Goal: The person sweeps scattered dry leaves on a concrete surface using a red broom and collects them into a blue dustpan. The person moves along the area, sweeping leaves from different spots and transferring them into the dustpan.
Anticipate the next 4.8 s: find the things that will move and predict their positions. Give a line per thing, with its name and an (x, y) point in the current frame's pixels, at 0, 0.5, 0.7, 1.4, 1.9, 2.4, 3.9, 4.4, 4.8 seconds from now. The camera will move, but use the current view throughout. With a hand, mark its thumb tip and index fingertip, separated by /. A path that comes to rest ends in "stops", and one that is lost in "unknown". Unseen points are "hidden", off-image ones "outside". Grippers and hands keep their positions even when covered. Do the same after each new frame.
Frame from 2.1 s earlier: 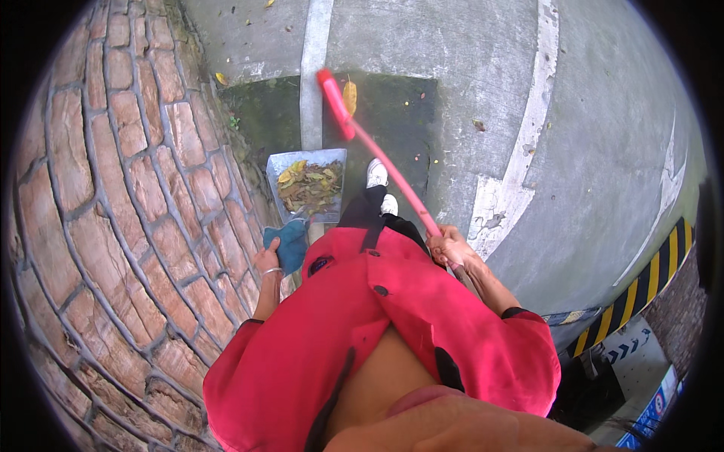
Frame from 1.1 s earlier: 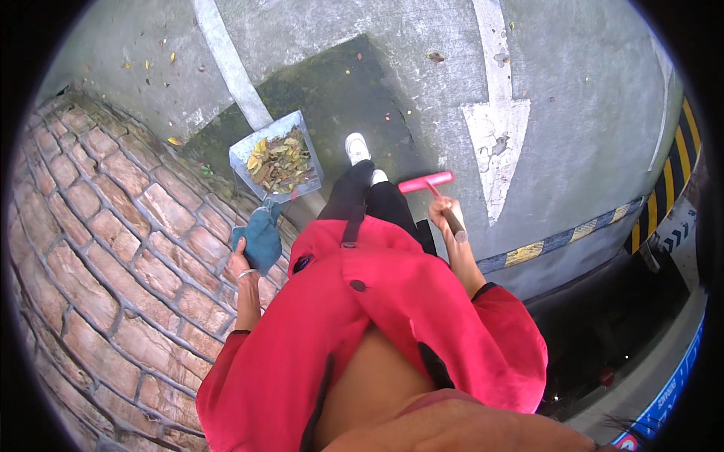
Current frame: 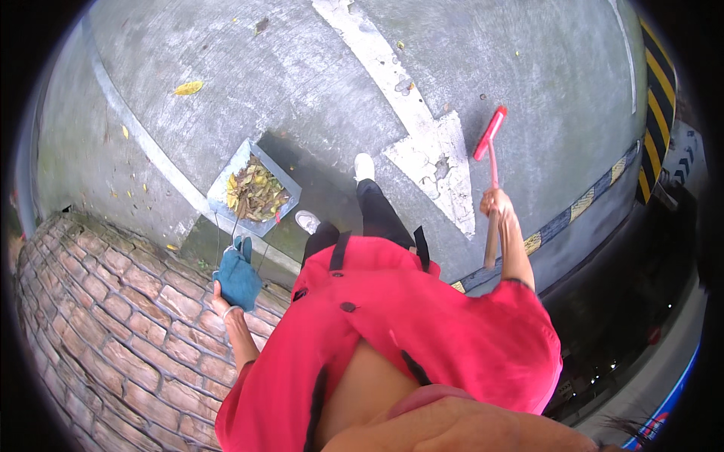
red broom with pink handle: (494, 172) (397, 96) (400, 87) (476, 134) (536, 73) (410, 3) outside (611, 131) hidden
blue dustpan with cloth-wrapped handle: (255, 191) (271, 181) (272, 168) (282, 133) (281, 86) (293, 90) (323, 79) (352, 45) (407, 13)
left hand: (215, 282)/(223, 279) (220, 251)/(225, 253) (224, 248)/(228, 253) (212, 196)/(217, 208) (213, 152)/(220, 166) (233, 156)/(236, 171) (237, 163)/(245, 176) (237, 132)/(250, 152) (267, 65)/(275, 95)
right hand: (484, 192)/(489, 197) (424, 165)/(430, 162) (443, 195)/(450, 191) (473, 171)/(481, 176) (535, 118)/(537, 116) (458, 64)/(463, 63) (567, 86)/(562, 79) (599, 139)/(600, 140) (668, 159)/(663, 151)

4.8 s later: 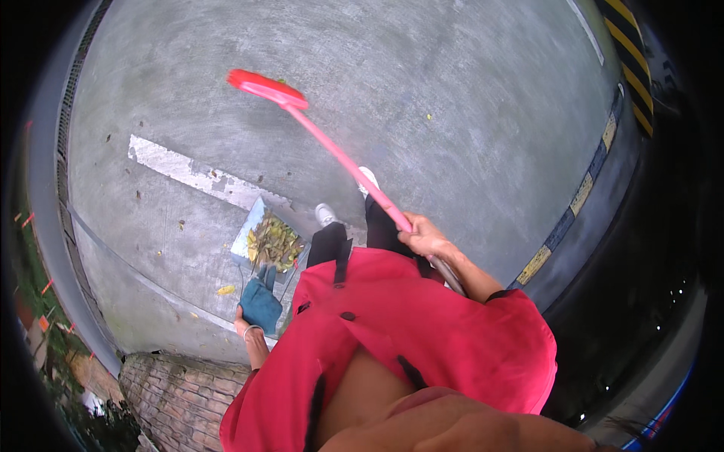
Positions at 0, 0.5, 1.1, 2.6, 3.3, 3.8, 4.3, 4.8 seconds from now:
red broom with pink handle: (334, 148) (461, 239) (459, 298) (494, 315) (465, 291) (442, 306) (469, 212) (366, 181)
blue dustpan with cloth-wrapped handle: (269, 241) (263, 255) (254, 284) (245, 290) (244, 284) (239, 281) (235, 281) (231, 277)
left hand: (239, 305)/(247, 305) (235, 334)/(243, 331) (237, 348)/(240, 350) (238, 333)/(241, 339) (237, 328)/(237, 334) stops
right hand: (402, 235)/(401, 229) (449, 298)/(453, 296) (481, 386)/(485, 384) (478, 354)/(479, 356) (473, 399)/(475, 393) (451, 370)/(453, 370) (490, 322)/(489, 312) (467, 282)/(471, 275)

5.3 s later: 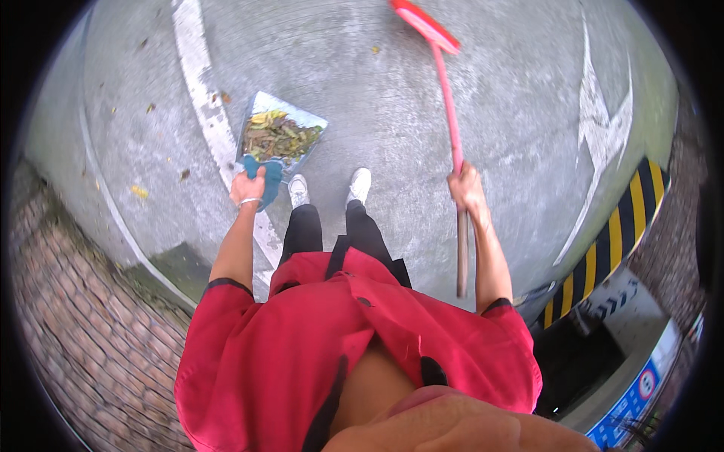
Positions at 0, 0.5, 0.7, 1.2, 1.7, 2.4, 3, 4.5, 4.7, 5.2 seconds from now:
red broom with pink handle: (450, 116) (301, 153) (324, 132) (300, 152) (142, 187) (148, 195) (109, 275) (40, 150) (38, 138) (86, 152)
blue dustpan with cloth-wrapped handle: (278, 136) (257, 138) (246, 147) (211, 207) (222, 284) (256, 300) (217, 281) (94, 262) (78, 247) (63, 217)
large yellow leaf: (139, 192) (139, 192) (139, 192) (139, 192) (139, 192) (139, 192) (139, 192) (67, 90) stops
left hand: (263, 170)/(252, 177) (272, 163)/(264, 171) (265, 176)/(258, 183) (234, 264)/(237, 273) (259, 318)/(272, 324) (292, 351)/(307, 344) (245, 331)/(263, 326) (102, 310)/(113, 313) (84, 298)/(95, 300) (60, 272)/(66, 274)
right hand: (452, 174)/(454, 175) (387, 242)/(388, 240) (400, 249)/(402, 239) (345, 179)/(357, 180) (185, 197)/(182, 193) (164, 161)/(158, 157) (115, 258)/(110, 253) (48, 156)/(50, 154) (44, 160)/(44, 156) (88, 166)/(83, 168)

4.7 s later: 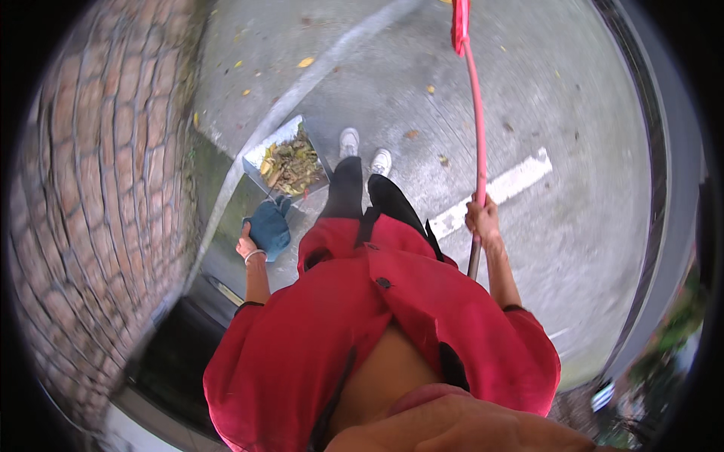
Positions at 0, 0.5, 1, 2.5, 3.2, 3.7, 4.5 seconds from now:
red broom with pink handle: (480, 119) (458, 245) (422, 59) (463, 188) (555, 217) (563, 79) (576, 115)
blue dustpan with cloth-wrapped handle: (287, 162) (309, 107) (303, 102) (325, 80) (375, 62) (439, 61) (426, 51)
left hand: (246, 223)/(249, 229) (234, 147)/(233, 153) (235, 133)/(232, 141) (262, 102)/(254, 109) (301, 71)/(294, 78) (382, 45)/(365, 53) (357, 70)/(353, 78)
right hand: (469, 204)/(473, 201) (446, 251)/(450, 258) (410, 135)/(415, 133) (434, 234)/(439, 244) (540, 218)/(539, 217) (564, 150)/(564, 152) (565, 132)/(565, 133)

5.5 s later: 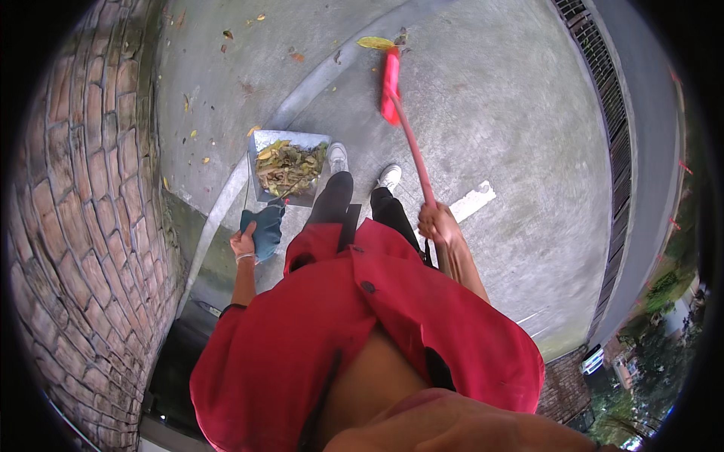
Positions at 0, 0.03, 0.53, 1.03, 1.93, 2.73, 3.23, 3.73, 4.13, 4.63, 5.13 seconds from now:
red broom with pink handle: (413, 147) (405, 133) (460, 85) (405, 50) (390, 57) (422, 82) (424, 109) (447, 161) (399, 103) (407, 134) (430, 142)
blue dustpan with cloth-wrapped handle: (288, 167) (287, 167) (265, 157) (245, 128) (282, 42) (314, 46) (332, 51) (351, 34) (359, 32) stops
large yellow leaf: (374, 43) (374, 43) (374, 43) (374, 43) (299, 49) (320, 51) (334, 54) hidden hidden hidden hidden
left hand: (250, 223)/(246, 235) (250, 222)/(248, 236) (237, 212)/(234, 228) (202, 184)/(199, 199) (238, 80)/(226, 87) (268, 70)/(255, 76) (285, 67)/(271, 69) (343, 71)/(330, 66) (351, 72)/(340, 68) stops
right hand: (424, 212)/(432, 217) (416, 200)/(423, 206) (467, 158)/(468, 160) (442, 141)/(446, 137) (392, 148)/(394, 155) (404, 157)/(405, 171) (404, 198)/(405, 210) (405, 214)/(411, 219) (373, 204)/(380, 207) (384, 199)/(382, 201) (400, 246)/(400, 246)

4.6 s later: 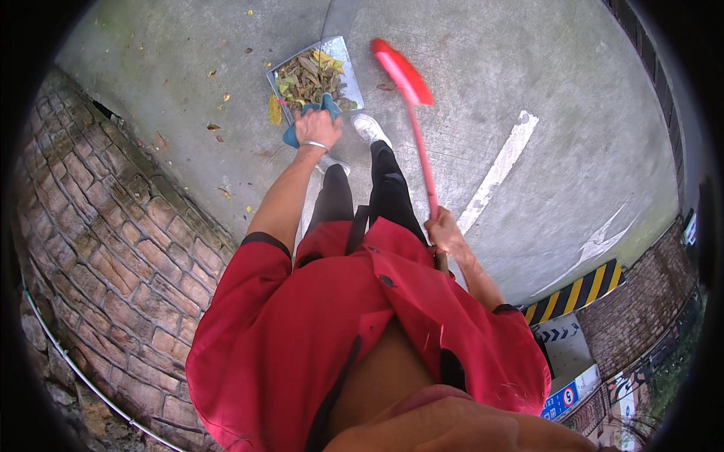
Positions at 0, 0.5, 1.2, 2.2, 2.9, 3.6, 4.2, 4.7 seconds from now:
red broom with pink handle: (422, 149) (446, 148) (438, 165) (402, 153) (419, 160) (295, 168) (238, 196) (286, 214)
blue dustpan with cloth-wrapped handle: (313, 79) (314, 81) (313, 85) (309, 87) (266, 146) (266, 227) (310, 249) (331, 247)
left hand: (337, 123)/(324, 123) (338, 121)/(325, 122) (340, 121)/(326, 122) (341, 122)/(329, 123) (262, 209)/(254, 218) (281, 270)/(284, 278) (334, 296)/(340, 299) (368, 297)/(376, 296)
right hand: (430, 224)/(430, 223) (457, 260)/(458, 259) (455, 267)/(454, 265) (439, 241)/(443, 236) (437, 214)/(441, 215) (382, 235)/(383, 233) (327, 219)/(323, 214) (325, 203)/(326, 194)

